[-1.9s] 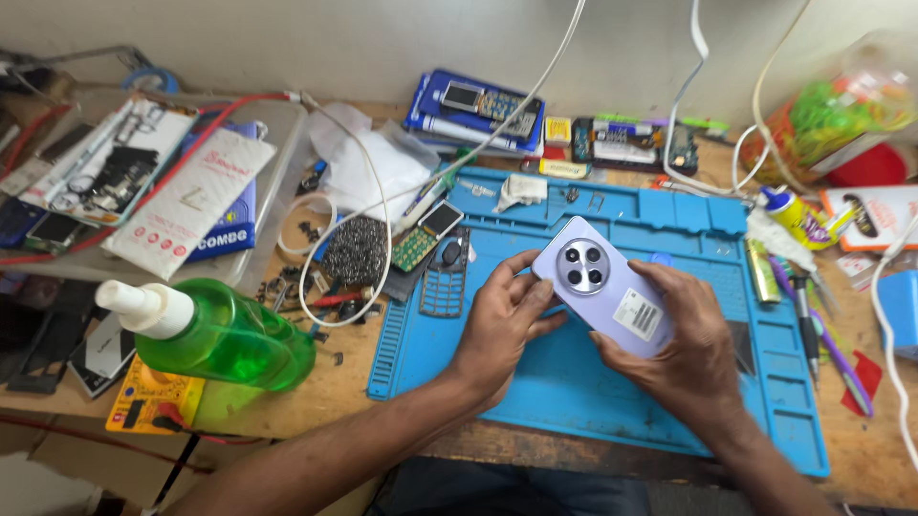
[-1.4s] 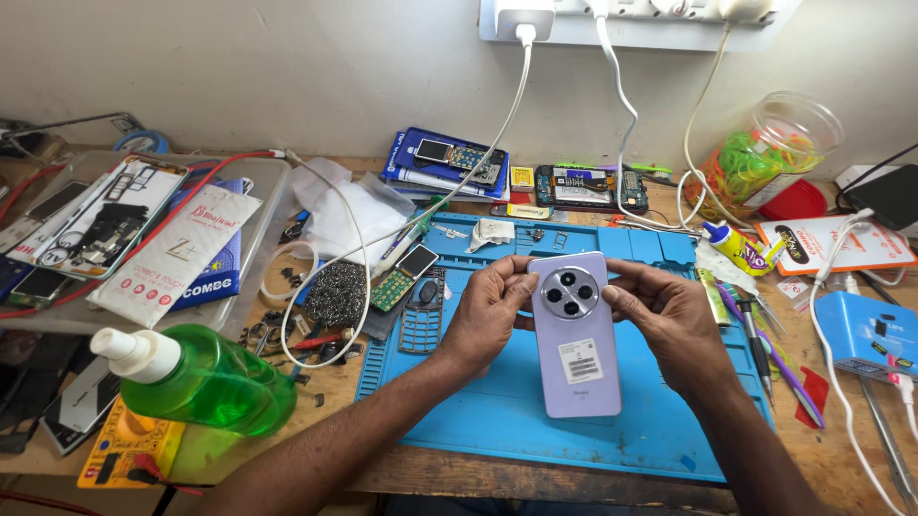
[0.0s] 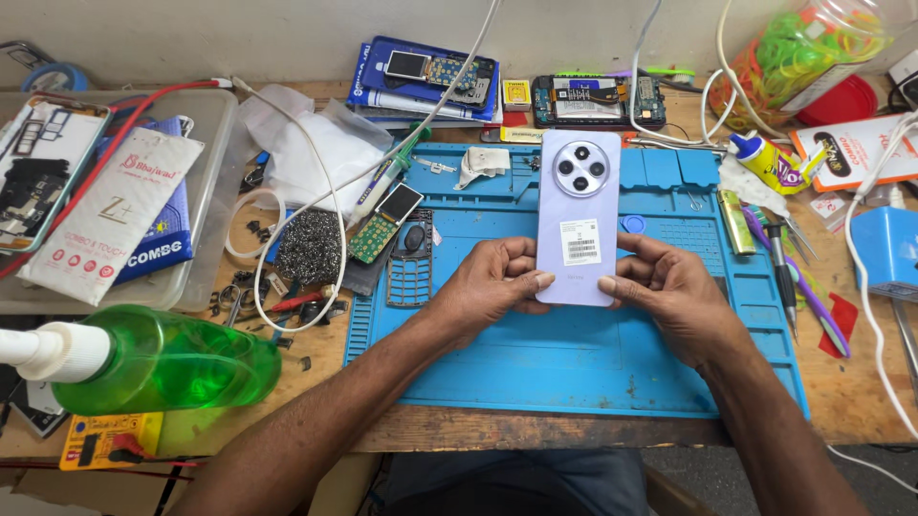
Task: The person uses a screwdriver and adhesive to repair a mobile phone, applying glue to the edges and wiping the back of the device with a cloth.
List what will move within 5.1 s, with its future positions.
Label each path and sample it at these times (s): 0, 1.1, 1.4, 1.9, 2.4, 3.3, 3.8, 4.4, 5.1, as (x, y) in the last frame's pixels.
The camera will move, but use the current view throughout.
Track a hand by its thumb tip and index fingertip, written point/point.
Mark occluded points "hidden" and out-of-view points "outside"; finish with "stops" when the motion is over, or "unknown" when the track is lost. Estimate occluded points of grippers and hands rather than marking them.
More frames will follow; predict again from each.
lavender smartphone: (578, 218) (564, 261) (553, 276) (554, 307) (546, 292) (530, 252) (548, 275) (526, 250) (532, 237)
white wiping cloth: (752, 186) (752, 186) (752, 186) (752, 186) (752, 186) (806, 171) (588, 273) (641, 257) (647, 191)
left hand: (554, 277)/(563, 260) (530, 236)/(539, 228) (515, 212)/(516, 245) (529, 228)/(539, 215) (503, 208)/(515, 205) (533, 239)/(526, 218) (556, 262)/(551, 234) (528, 236)/(524, 214) (538, 231)/(531, 203)
right hand: (607, 282)/(604, 239) (582, 285)/(576, 257) (574, 298)/(568, 269) (603, 235)/(590, 217) (576, 262)/(562, 253) (808, 186)/(809, 187) (587, 254)/(585, 253) (676, 265)/(669, 238) (660, 187)/(648, 180)

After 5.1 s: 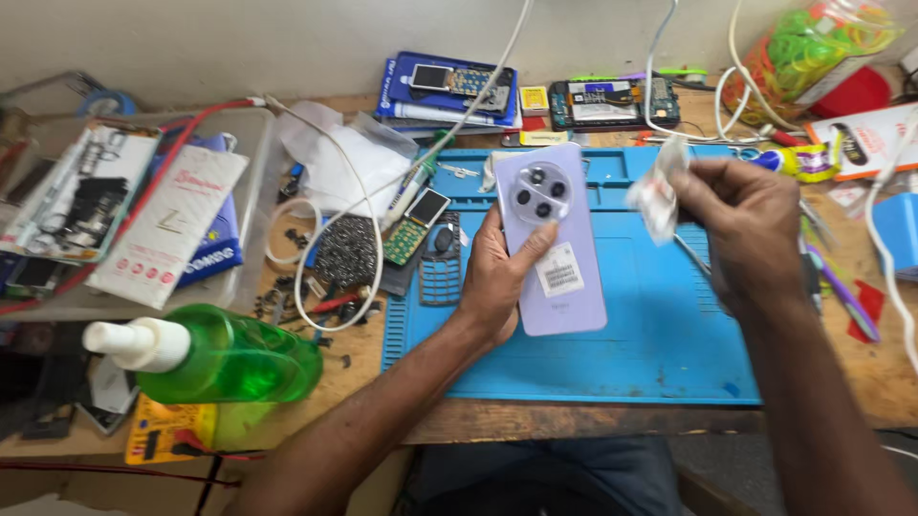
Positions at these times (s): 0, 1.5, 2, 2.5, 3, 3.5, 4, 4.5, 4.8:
lavender smartphone: (549, 239) (537, 231) (534, 231) (548, 232) (560, 253) (564, 254) (530, 234) (518, 217) (542, 245)
white wiping cloth: (658, 191) (509, 262) (488, 288) (496, 286) (581, 136) (608, 122) (527, 251) (635, 284) (635, 284)
orange-red rubber band: hidden hidden hidden hidden (590, 432) (590, 432) (590, 432) (595, 408) (734, 248)
left hand: (556, 233)/(547, 207) (463, 224)/(563, 211) (450, 219)/(555, 201) (464, 218)/(572, 221) (512, 228)/(592, 222) (516, 226)/(598, 215) (478, 215)/(555, 199) (488, 209)/(532, 185) (517, 224)/(556, 198)
right hand: (671, 188)/(659, 182) (491, 383)/(515, 264) (474, 414)/(506, 283) (464, 390)/(506, 266) (585, 138)/(570, 126) (608, 113)/(606, 105) (523, 336)/(531, 247) (604, 429)/(618, 411) (703, 317)/(708, 296)

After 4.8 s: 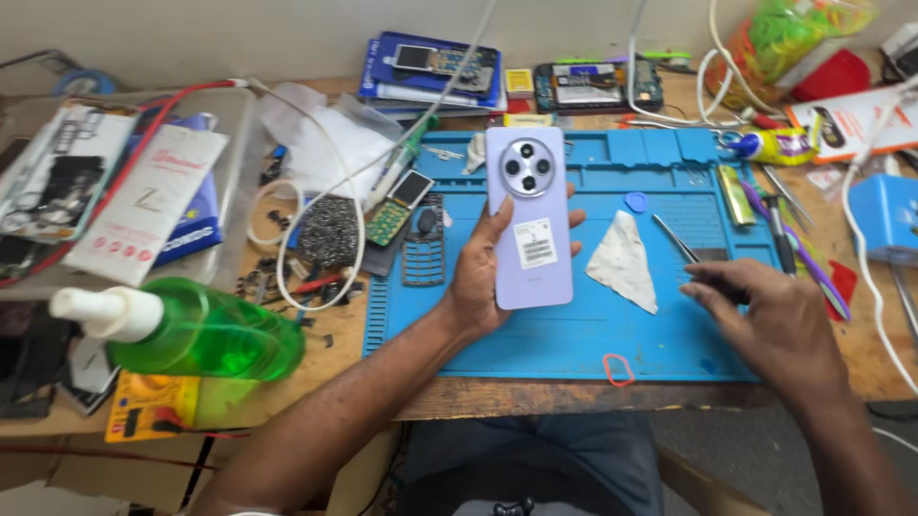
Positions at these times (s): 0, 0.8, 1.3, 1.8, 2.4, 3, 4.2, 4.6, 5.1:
lavender smartphone: (529, 218) (525, 221) (514, 217) (532, 219) (535, 261) (544, 267) (554, 210) (577, 199) (569, 233)
white wiping cloth: (622, 262) (608, 256) (530, 231) (564, 142) hidden hidden hidden (521, 208) hidden
left hand: (503, 196)/(544, 172) (471, 195)/(543, 178) (470, 197)/(545, 185) (485, 193)/(557, 181) (524, 194)/(529, 208) (519, 182)/(528, 214) (477, 172)/(497, 177) (491, 171)/(503, 140) (505, 189)/(514, 180)
right hand: (688, 291)/(693, 270) (600, 266)/(598, 249) (488, 346)/(518, 223) (563, 207)/(577, 133) (554, 208)/(551, 181) (580, 182)/(566, 184) (626, 237)/(629, 199) (615, 240)/(616, 211) (601, 256)/(607, 204)

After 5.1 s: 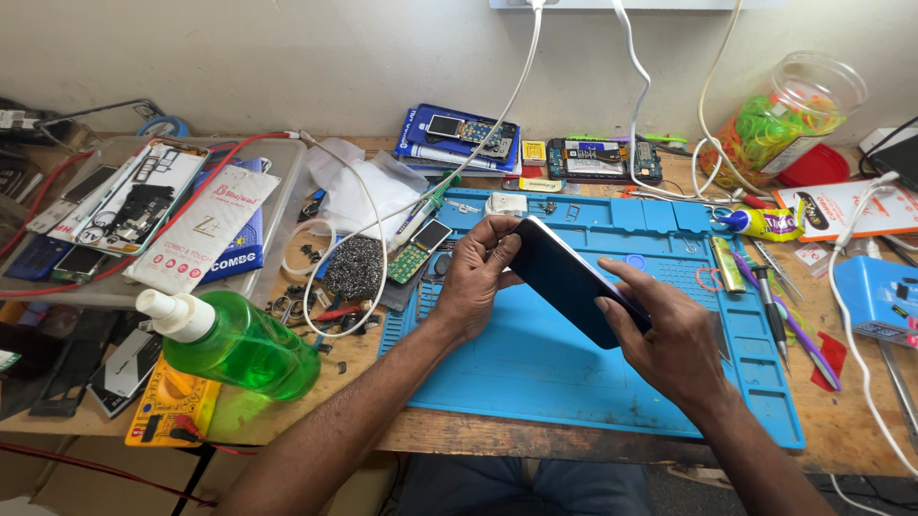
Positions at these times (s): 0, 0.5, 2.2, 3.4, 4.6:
lavender smartphone: (574, 282) (571, 285) (479, 197) (551, 192) (579, 213)
white charging cable: (393, 212) (393, 212) (393, 212) (410, 355) (464, 264)
left hand: (518, 239)/(527, 232) (522, 236)/(531, 216) (415, 275)/(430, 230) (561, 238)/(547, 196) (599, 267)/(573, 220)
right hand: (603, 306)/(609, 259) (607, 299)/(617, 251) (488, 216)/(484, 201) (728, 256)/(695, 250) (630, 311)/(641, 293)

